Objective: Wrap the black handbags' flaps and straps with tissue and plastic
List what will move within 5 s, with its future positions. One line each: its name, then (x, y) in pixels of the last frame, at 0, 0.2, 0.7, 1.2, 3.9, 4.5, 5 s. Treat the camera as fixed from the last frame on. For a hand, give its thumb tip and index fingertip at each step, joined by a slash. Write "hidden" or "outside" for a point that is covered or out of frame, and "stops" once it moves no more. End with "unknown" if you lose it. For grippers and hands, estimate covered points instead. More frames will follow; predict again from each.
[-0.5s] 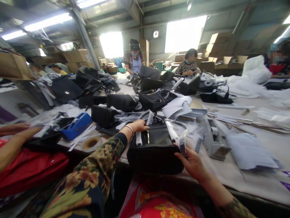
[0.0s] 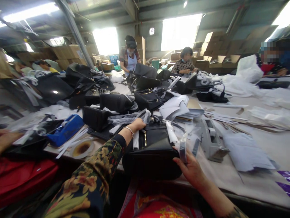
black handbag with gold zipper: (153, 150) (153, 150) (152, 153) (151, 158) (151, 158) (150, 155) (153, 159)
plastic-wrapped black strap: (183, 145) (185, 147) (184, 154) (182, 157) (174, 160) (174, 157) (185, 164)
right hand: (175, 157)/(174, 147) (176, 160)/(176, 149) (177, 168)/(175, 159) (176, 169)/(173, 161) (169, 175)/(170, 168) (169, 173)/(168, 166) (177, 178)/(176, 168)

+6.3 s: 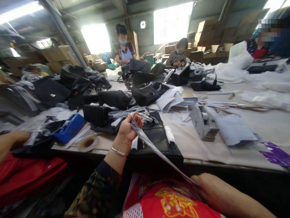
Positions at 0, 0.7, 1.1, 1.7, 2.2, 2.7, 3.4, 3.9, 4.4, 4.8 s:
plastic-wrapped black strap: (159, 153) (169, 134) (158, 137) (156, 141) (153, 146) (153, 146) (166, 155) (175, 151) (180, 149) (179, 134)
left hand: (131, 115)/(136, 113) (128, 108)/(143, 109) (151, 119)/(154, 122) (147, 119)/(150, 125) (139, 115)/(143, 122) (141, 119)/(144, 126) (148, 101)/(148, 102) unknown
right hand: (191, 186)/(196, 195) (179, 159)/(182, 168) (164, 150)/(164, 158) (154, 140)/(156, 150) (155, 150)/(157, 160) (153, 141)/(155, 151) (186, 203)/outside unknown

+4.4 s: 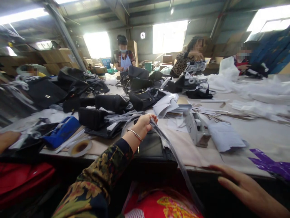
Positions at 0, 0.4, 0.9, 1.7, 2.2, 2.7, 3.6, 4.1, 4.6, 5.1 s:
plastic-wrapped black strap: (174, 154) (173, 139) (173, 121) (176, 122) (175, 123) (179, 116) (175, 125) (173, 125) (172, 128) (171, 133)
left hand: (152, 111)/(153, 112) (154, 113)/(156, 118) (153, 129)/(153, 129) (146, 131)/(149, 131) (152, 130)/(151, 131) (152, 131)/(151, 131) (152, 132)/(151, 132) (154, 128)/(153, 126) (155, 122)/(157, 113) (145, 111)/(150, 109)
right hand: (216, 178)/(209, 168) (159, 128)/(164, 135) (162, 108)/(163, 113) (166, 105)/(167, 109) (162, 107)/(164, 113) (176, 115)/(178, 118) (159, 110)/(161, 109) (160, 109)/(160, 109) (161, 112)/(159, 112) (166, 139)/(163, 137)

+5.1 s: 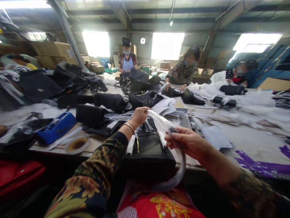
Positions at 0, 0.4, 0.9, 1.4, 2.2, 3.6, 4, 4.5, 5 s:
plastic-wrapped black strap: (172, 131) (183, 126) (155, 128) (144, 118) (142, 125) (122, 143) (123, 143) (134, 131) (125, 120)
left hand: (147, 112)/(151, 110) (144, 112)/(146, 109) (160, 134)/(160, 140) (149, 123)/(151, 128) (146, 146)/(152, 153) (149, 154)/(156, 151) (149, 153)/(155, 149) (148, 154)/(155, 154) (130, 153)/(131, 127)
right hand: (170, 135)/(167, 134) (188, 137)/(181, 135) (153, 112)/(151, 113) (152, 145)/(151, 150) (147, 146)/(152, 157) (155, 139)/(157, 151) (153, 144)/(156, 159) (152, 139)/(158, 151) (154, 138)/(159, 148)

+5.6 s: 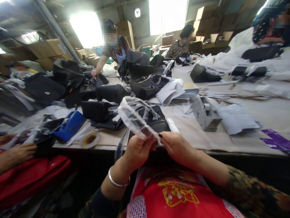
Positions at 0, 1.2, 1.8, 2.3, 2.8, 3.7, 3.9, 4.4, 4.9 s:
plastic-wrapped black strap: (136, 120) (154, 118) (145, 132) (158, 118) (157, 119) (153, 120) (156, 124) (148, 127) (154, 128)
left hand: (154, 139)/(158, 141) (159, 143)/(160, 148) (142, 103)/(142, 112) (155, 129)/(154, 138) (159, 137)/(158, 141) (157, 140)/(153, 144) (162, 145)/(162, 148) (155, 145)/(154, 151) (163, 149)/(165, 151)
right hand: (160, 138)/(163, 145) (157, 137)/(163, 145) (156, 157)/(165, 163) (162, 142)/(171, 150) (162, 145)/(165, 151) (162, 146)/(160, 151) (158, 145)/(158, 149) (161, 147)/(160, 152) (156, 148)/(156, 149)

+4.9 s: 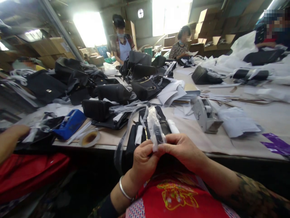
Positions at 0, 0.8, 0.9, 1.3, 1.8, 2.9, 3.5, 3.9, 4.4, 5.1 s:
plastic-wrapped black strap: (155, 128) (154, 131) (153, 131) (152, 133) (157, 135) (159, 142) (159, 141) (166, 137) (160, 134) (156, 132)
left hand: (164, 149)/(166, 151) (159, 142)/(157, 151) (156, 141)/(156, 149) (155, 149)/(160, 152) (153, 136)/(153, 145) (159, 116)/(158, 116) (156, 119)/(156, 119) (154, 116)/(154, 115) (160, 136)/(156, 152) (162, 141)/(159, 145)
right hand: (157, 148)/(157, 150) (163, 153)/(162, 155) (161, 151)/(159, 152) (152, 147)/(158, 153) (156, 147)/(160, 154) (165, 154)/(171, 160) (165, 149)/(165, 155) (166, 146)/(166, 152) (161, 149)/(165, 156) (164, 137)/(154, 126)

